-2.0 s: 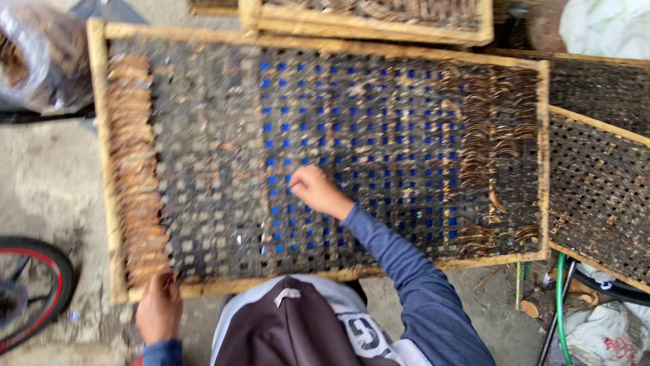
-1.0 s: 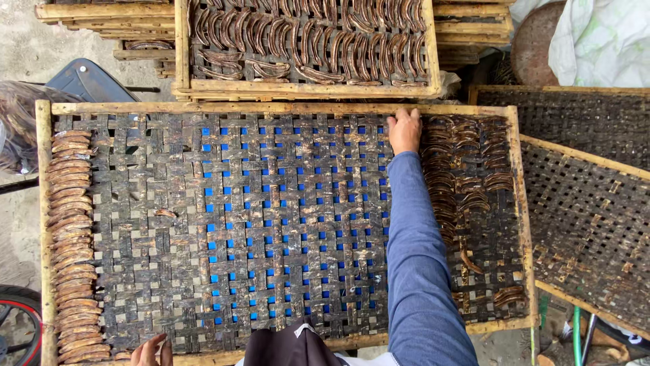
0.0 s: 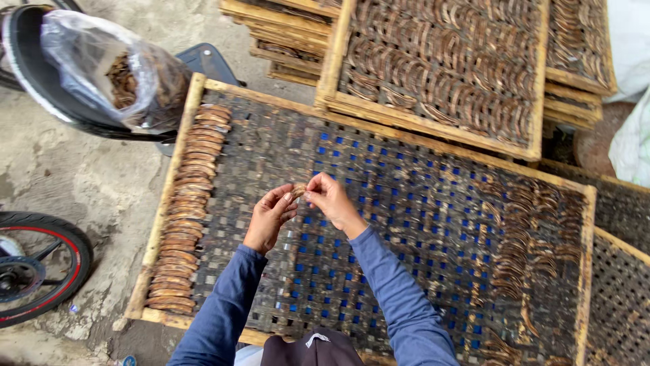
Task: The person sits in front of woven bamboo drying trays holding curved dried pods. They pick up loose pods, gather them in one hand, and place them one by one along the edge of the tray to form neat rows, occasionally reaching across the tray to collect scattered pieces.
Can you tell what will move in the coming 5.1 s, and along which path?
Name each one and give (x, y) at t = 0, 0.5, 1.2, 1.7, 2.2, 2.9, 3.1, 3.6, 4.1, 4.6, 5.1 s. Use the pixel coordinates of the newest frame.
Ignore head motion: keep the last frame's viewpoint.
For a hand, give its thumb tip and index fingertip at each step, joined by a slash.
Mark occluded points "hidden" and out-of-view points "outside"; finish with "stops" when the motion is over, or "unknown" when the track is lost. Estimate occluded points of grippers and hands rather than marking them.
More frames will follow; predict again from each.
thin curved brown dried pod: (299, 190) (235, 153) (220, 102) (223, 106) (221, 111) (221, 111) (221, 111) (221, 111) (221, 111) (221, 111) hidden
flat reddish-brown dried pod: hidden hidden hidden hidden hidden (496, 206) (492, 201) (498, 202) (453, 180) (259, 150) (221, 89)
left hand: (287, 196)/(290, 187) (242, 160)/(246, 161) (233, 112)/(231, 106) (229, 118)/(233, 107) (215, 112)/(220, 107) (286, 286)/(275, 251) (280, 281)/(269, 246) (285, 276)/(270, 241) (297, 256)/(289, 236) (254, 157)/(258, 151) (228, 95)/(227, 91)
right hand: (305, 193)/(309, 190) (256, 163)/(258, 155) (248, 115)/(245, 109) (249, 119)/(246, 114) (276, 135)/(271, 133) (470, 207)/(481, 196) (455, 193)/(467, 189) (481, 190)/(493, 192) (454, 184)/(457, 177) (279, 154)/(279, 148) (249, 103)/(249, 99)

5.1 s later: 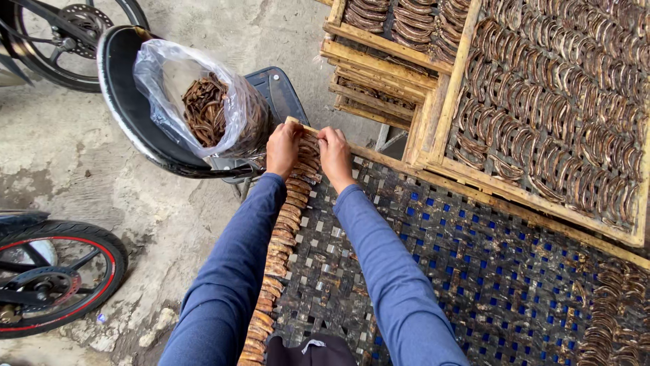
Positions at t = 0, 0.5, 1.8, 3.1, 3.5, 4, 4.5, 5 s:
curved golden-brown dried pod: hidden hidden (561, 277) (274, 357) outside stops
short brown dried pod: (358, 267) (358, 267) (358, 267) (358, 267) (358, 267) (350, 234) (276, 327) (279, 339)
left hand: (300, 130)/(299, 125) (295, 141)/(297, 134) (331, 353)/(334, 328) (270, 321)/(268, 316) (262, 328)/(262, 321) (263, 356)/(264, 347) (263, 348)/(262, 340) (286, 353)/(288, 342)
right hand: (320, 139)/(321, 135) (336, 151)/(329, 145) (523, 256)/(535, 248) (284, 319)/(284, 316) (335, 310)/(336, 308) (344, 222)/(350, 212) (304, 319)/(307, 314) (303, 344)/(303, 342)

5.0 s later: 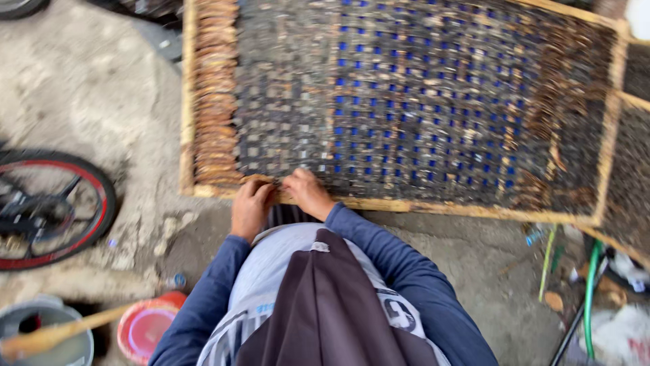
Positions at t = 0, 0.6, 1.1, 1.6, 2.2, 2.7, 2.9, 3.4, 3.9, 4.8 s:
small bunch of curved dried pods: (530, 189) (530, 189) (531, 199) (531, 201) (515, 187) (264, 153) (250, 159) stops
left hand: (271, 195)/(271, 186) (252, 203)/(252, 196) (244, 203)/(243, 197) (254, 199)/(255, 192) (272, 180)/(272, 174) (248, 152)/(248, 144) (247, 163)/(243, 153) (252, 166)/(249, 159) (249, 155)/(242, 154) (244, 157)/(241, 151)
right hand: (288, 189)/(287, 186) (451, 176)/(458, 169) (488, 186)/(504, 192) (504, 203)/(516, 197) (510, 199)/(518, 194) (278, 159)/(277, 153) (269, 159)/(267, 155) (277, 162)/(273, 158) (274, 159)/(272, 155) (266, 154)/(266, 150)

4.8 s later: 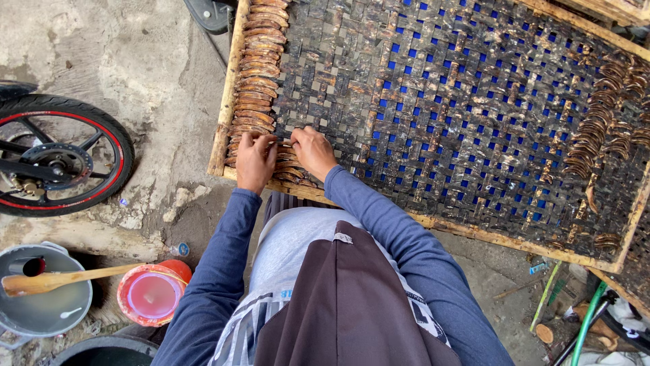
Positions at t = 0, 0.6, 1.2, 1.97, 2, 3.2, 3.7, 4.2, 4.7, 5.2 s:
small bunch of curved dried pods: (286, 158) (289, 174) stops
long curved tan dried pod: (591, 198) (591, 198) (591, 198) (536, 184) (519, 179) (296, 155) (300, 164) (300, 164) (300, 164) hidden
bunch of curved brown dried pods: (581, 164) (581, 164) (581, 164) (581, 164) (581, 164) (581, 164) (581, 164) (566, 172) (567, 175) (410, 115)
left hand: (274, 146)/(272, 139) (264, 149)/(264, 141) (249, 148)/(247, 146) (323, 167)/(322, 158) (329, 166)/(328, 156) (268, 153)/(267, 147) (253, 148)/(251, 147) (305, 168)/(306, 163) (317, 163)/(317, 157) (285, 128)/(290, 123)
right hand: (295, 145)/(296, 141) (300, 156)/(299, 151) (522, 221)/(533, 220) (516, 177)/(519, 174) (503, 172)/(505, 168) (301, 157)/(304, 155) (487, 171)/(498, 166) (515, 170)/(529, 174) (538, 180)/(544, 174) (408, 133)/(412, 128)

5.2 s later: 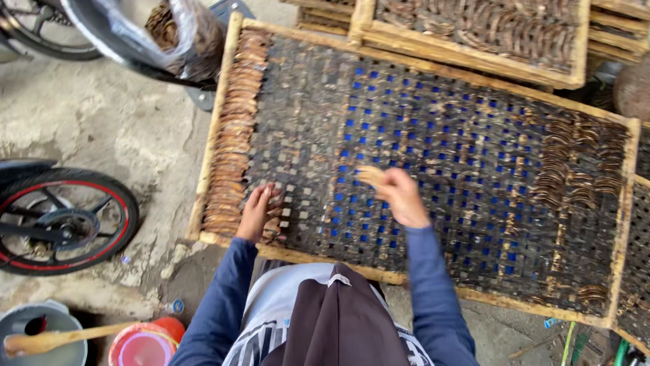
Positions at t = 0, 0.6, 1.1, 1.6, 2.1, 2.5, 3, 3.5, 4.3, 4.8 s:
bunch of curved brown dried pods: (372, 177) (260, 189) (261, 196) (265, 210) stops
bunch of curved brown dried pods: (549, 191) (549, 191) (549, 191) (549, 191) (547, 196) (543, 197) (553, 205) (370, 162) (266, 175) (269, 182)
left hand: (268, 189)/(274, 184) (265, 188)/(264, 180) (261, 193)/(259, 187) (238, 199)/(236, 198) (303, 226)/(303, 220) (308, 229)/(308, 222) (314, 225)/(315, 218) (311, 179)/(315, 170) (270, 178)/(265, 162) (265, 177)/(262, 170)
right hand: (380, 189)/(384, 184) (284, 191)/(279, 189) (285, 192)/(283, 191) (314, 192)/(314, 186) (509, 192)/(529, 185) (499, 192)/(511, 194) (532, 205)/(540, 201) (379, 169)/(383, 162) (283, 179)/(284, 169) (284, 176)/(287, 171)

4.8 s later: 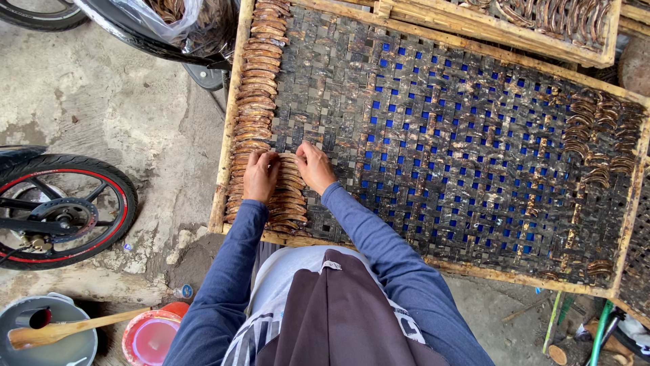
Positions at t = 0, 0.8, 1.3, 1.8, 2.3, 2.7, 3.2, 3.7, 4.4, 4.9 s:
bunch of curved brown dried pods: (576, 142) (576, 142) (569, 147) (561, 143) (566, 144) (567, 153) (312, 155) (284, 137) (289, 143) (289, 146)
left hand: (277, 161)/(274, 153) (254, 167)/(252, 159) (311, 209)/(309, 192) (299, 208)/(295, 191) (305, 206)/(301, 190) (315, 204)/(310, 190) (289, 149)/(303, 144) (282, 140)/(275, 124) (280, 140)/(275, 137) (272, 144)/(276, 137)
right hand: (296, 159)/(300, 154) (340, 160)/(341, 159) (521, 149)/(548, 137) (523, 142)/(536, 141) (531, 151)/(536, 147) (547, 150)/(558, 146) (320, 160)/(319, 153) (299, 140)/(292, 133) (301, 140)/(302, 134) (299, 139)/(299, 133)

